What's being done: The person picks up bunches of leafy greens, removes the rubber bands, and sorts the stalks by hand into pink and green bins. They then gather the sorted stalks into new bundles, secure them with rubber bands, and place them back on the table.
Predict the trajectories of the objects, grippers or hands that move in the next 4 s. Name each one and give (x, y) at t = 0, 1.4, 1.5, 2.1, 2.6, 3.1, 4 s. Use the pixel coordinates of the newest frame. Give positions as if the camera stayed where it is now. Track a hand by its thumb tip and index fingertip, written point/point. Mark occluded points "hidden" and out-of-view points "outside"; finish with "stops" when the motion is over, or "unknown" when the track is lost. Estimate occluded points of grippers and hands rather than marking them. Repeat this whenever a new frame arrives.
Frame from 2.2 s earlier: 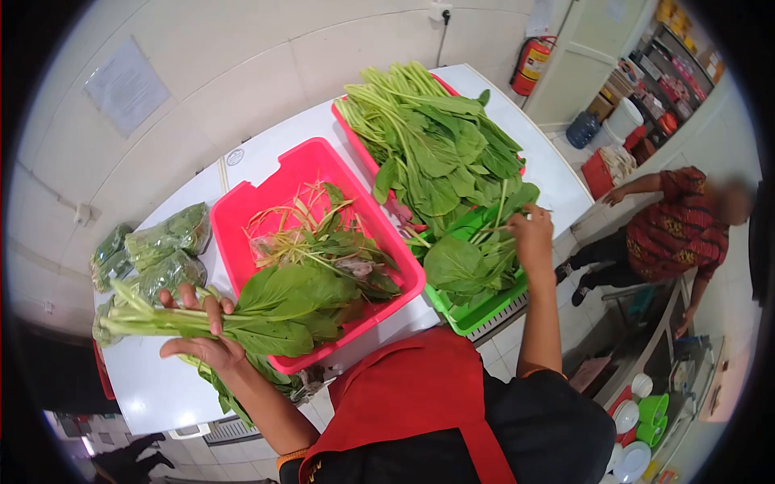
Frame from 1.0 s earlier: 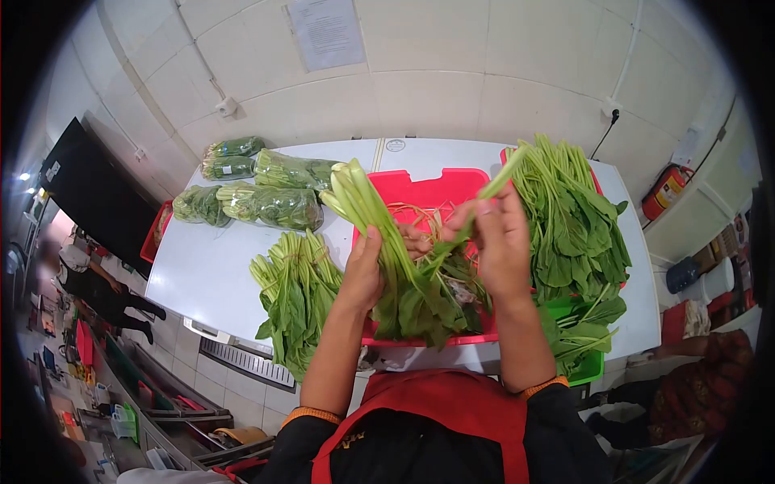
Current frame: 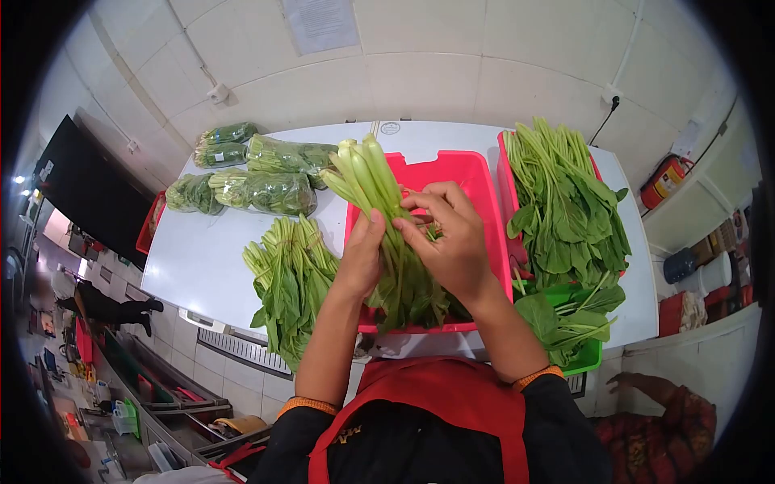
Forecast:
bunch of leafy greens: (390, 232) (396, 237) (387, 235) (385, 231) (420, 235) (406, 242) (414, 253)
single leafy stalk: hidden (553, 223) (572, 218) hidden hidden hidden hidden
single leafy stalk: hidden hidden hidden hidden hidden (430, 218) (505, 210)
left hand: (374, 205)/(398, 191) (406, 216)/(408, 221) (388, 205)/(395, 209) (405, 215)/(405, 194) (431, 241)/(431, 218) (420, 215)/(418, 206) (445, 265)/(438, 241)
right hand: (406, 222)/(413, 198) (578, 155)/(565, 157) (628, 158)/(611, 155) (394, 214)/(400, 167) (407, 219)/(417, 182) (441, 201)/(447, 169) (529, 180)/(530, 159)

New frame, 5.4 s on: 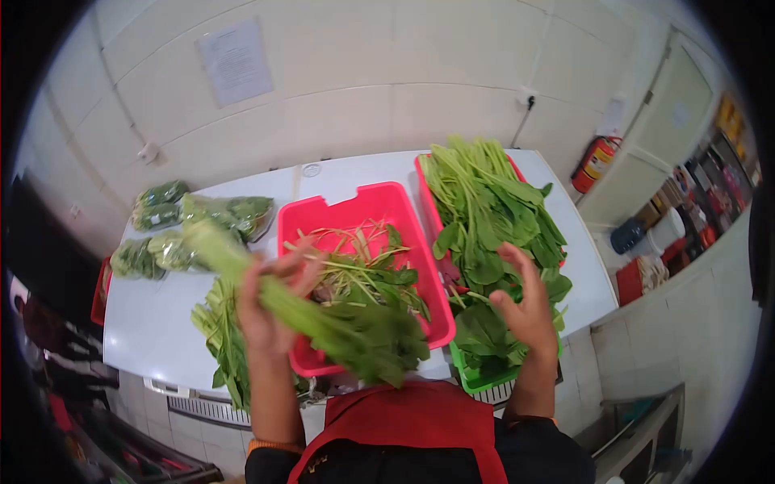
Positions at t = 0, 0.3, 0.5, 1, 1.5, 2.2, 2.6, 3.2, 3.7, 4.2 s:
bunch of leafy greens: (309, 315) (368, 290) (434, 234) (486, 209) (473, 203) (473, 203) (473, 203) hidden hidden hidden
bunch of leafy greens: hidden hidden hidden (221, 359) (228, 351) (240, 299) (330, 309) (345, 320) (337, 323) (350, 309)
left hand: (251, 275)/(277, 270) (359, 304)/(343, 251) (289, 330)/(257, 266) (238, 382)/(221, 378) (229, 325)/(213, 324) (213, 324)/(253, 286) (341, 327)/(332, 291) (343, 325)/(343, 302) (332, 323)/(342, 294) (345, 311)/(347, 285)
right hand: (486, 303)/(505, 248) (364, 348)/(359, 289) (422, 231)/(425, 194) (472, 179)/(488, 166) (505, 157)/(515, 138) (449, 222)/(426, 215) (329, 294)/(328, 274) (383, 277)/(379, 262) (361, 297)/(358, 275) (372, 301)/(365, 273)

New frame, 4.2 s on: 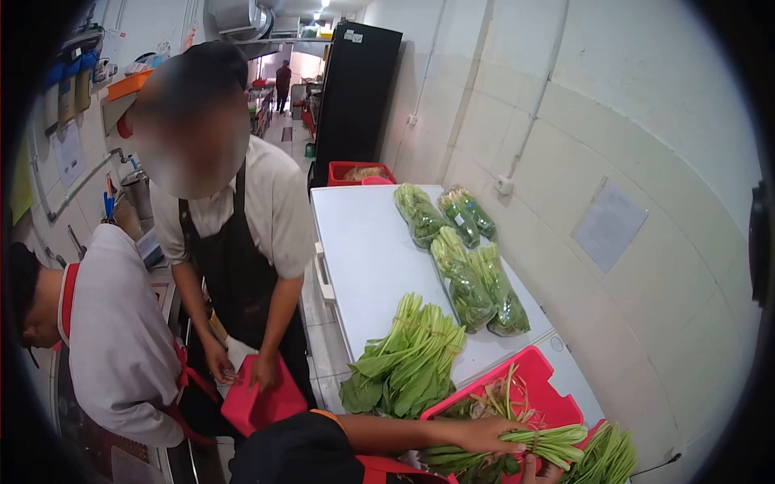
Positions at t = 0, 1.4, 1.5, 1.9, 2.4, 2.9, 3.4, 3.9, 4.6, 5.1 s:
bunch of leafy greens: (509, 445) (513, 395) (518, 400) (531, 413) (535, 418) (542, 422) (535, 424) stops
left hand: (522, 447)/(532, 437) (528, 385)/(531, 396) (530, 387)/(534, 399) (539, 412)/(547, 405) (535, 404)/(542, 393) (531, 401)/(535, 386) (533, 429)/(545, 403) (532, 425)/(541, 414) (533, 399)/(531, 402) (510, 366)/(507, 373)
right hand: (527, 458)/(544, 444) (569, 437)/(578, 429) (557, 426)/(560, 416) (559, 405)/(560, 397) (569, 408)/(583, 402) (590, 421)/(595, 420) (552, 415)/(567, 405) (556, 422)/(559, 415) (560, 431)/(565, 425) (591, 444)/(600, 434)

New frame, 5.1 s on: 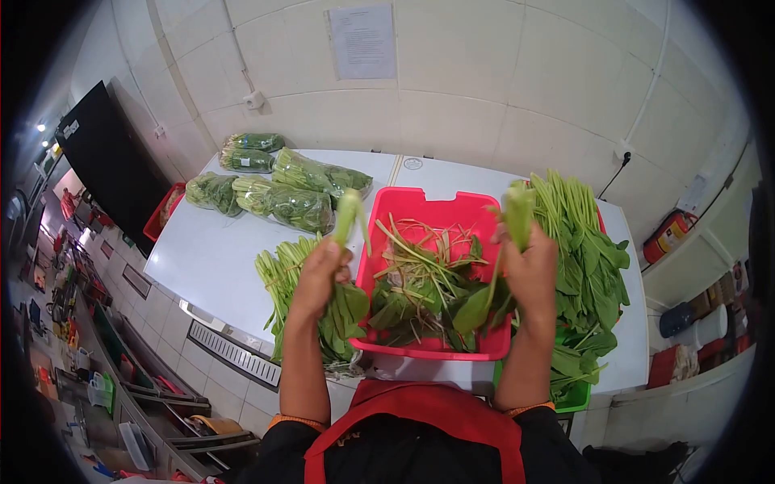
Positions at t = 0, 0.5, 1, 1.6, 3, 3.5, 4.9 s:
bunch of leafy greens: (424, 269) (422, 259) (424, 260) (438, 262) (503, 241) (554, 234) (553, 249)
bunch of leafy greens: hidden hidden hidden hidden hidden (292, 296) (281, 276)
left hand: (337, 244)/(348, 249) (372, 237)/(388, 235) (361, 251)/(374, 257) (351, 238)/(376, 240) (467, 319)/(463, 271) (381, 325)/(393, 301) (276, 256)/(293, 243)
right hand: (501, 232)/(502, 213) (449, 217)/(460, 196) (476, 202)/(476, 185) (543, 168)/(516, 166) (523, 169)/(513, 181) (526, 208)/(546, 182) (539, 301)/(530, 278)

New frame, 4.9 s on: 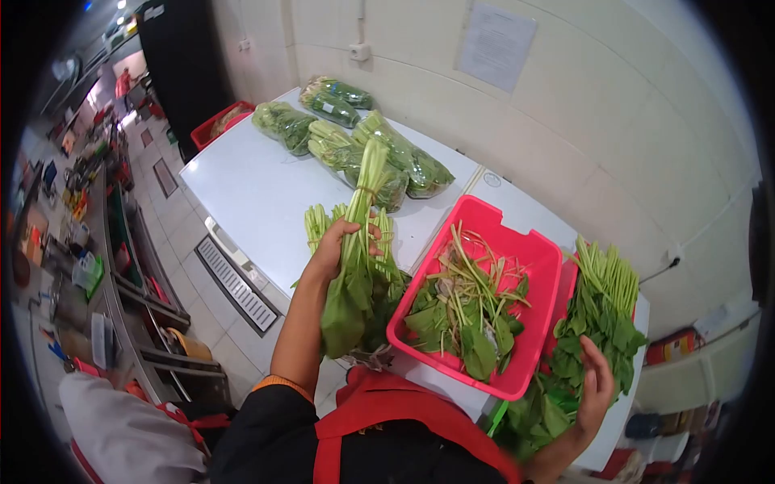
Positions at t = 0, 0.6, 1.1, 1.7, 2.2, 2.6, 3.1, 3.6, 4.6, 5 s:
bunch of leafy greens: (356, 248) (478, 321) (485, 326) (493, 325) (490, 325) (484, 321) (468, 312) (499, 326) (459, 304) (413, 280)
single leafy stalk: hidden hidden hidden hidden hidden hidden hidden hidden (519, 276) (611, 337)
left hand: (353, 223)/(373, 216) (467, 297)/(477, 307) (487, 321)/(494, 305) (487, 317)/(495, 303) (479, 310)/(482, 304) (480, 309)/(487, 291) (470, 293)/(472, 280) (488, 317)/(488, 290) (447, 295)/(460, 285) (406, 254)/(413, 247)
right hand: (589, 369)/(585, 345) (497, 301)/(488, 302) (500, 308)/(501, 293) (504, 310)/(505, 302) (509, 315)/(519, 316) (507, 306)/(512, 298) (558, 308)/(567, 294) (529, 299)/(524, 295) (557, 278)/(550, 268) (670, 312)/(667, 294)

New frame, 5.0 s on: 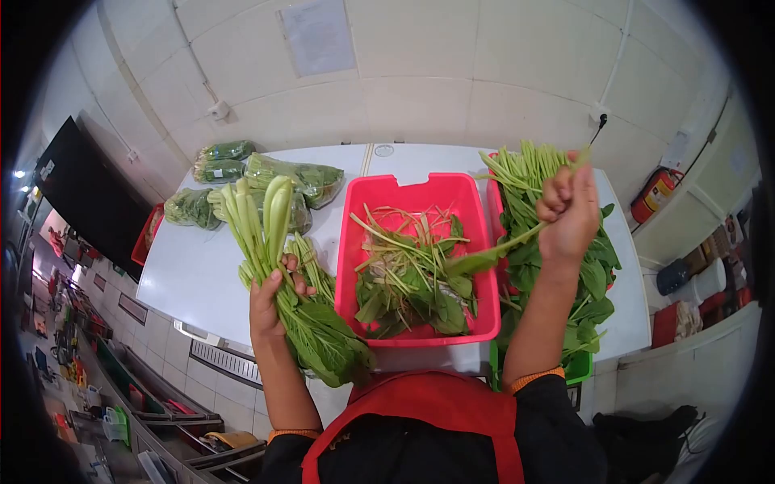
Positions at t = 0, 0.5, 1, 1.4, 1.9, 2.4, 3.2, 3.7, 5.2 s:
bunch of leafy greens: (285, 288) (334, 281) (347, 278) (352, 283) (311, 311) (337, 320) (346, 291) (345, 290) (379, 283)
single leafy stalk: hidden hidden (391, 236) (392, 251) (393, 271) (394, 294) hidden hidden hidden
single leafy stalk: hidden hidden hidden hidden hidden hidden (375, 262) (599, 273) hidden
left hand: (277, 269)/(287, 260) (332, 269)/(345, 248) (351, 261)/(354, 251) (365, 275)/(371, 254) (333, 294)/(337, 294) (366, 309)/(373, 297) (362, 287)/(362, 274) (338, 276)/(350, 269) (386, 262)/(382, 253)
right hand: (583, 167)/(567, 152) (403, 235)/(400, 207) (387, 250)/(382, 244) (397, 229)/(390, 224) (456, 207)/(453, 203) (436, 229)/(420, 234) (381, 271)/(374, 259) (635, 240)/(618, 227) (402, 288)/(396, 270)

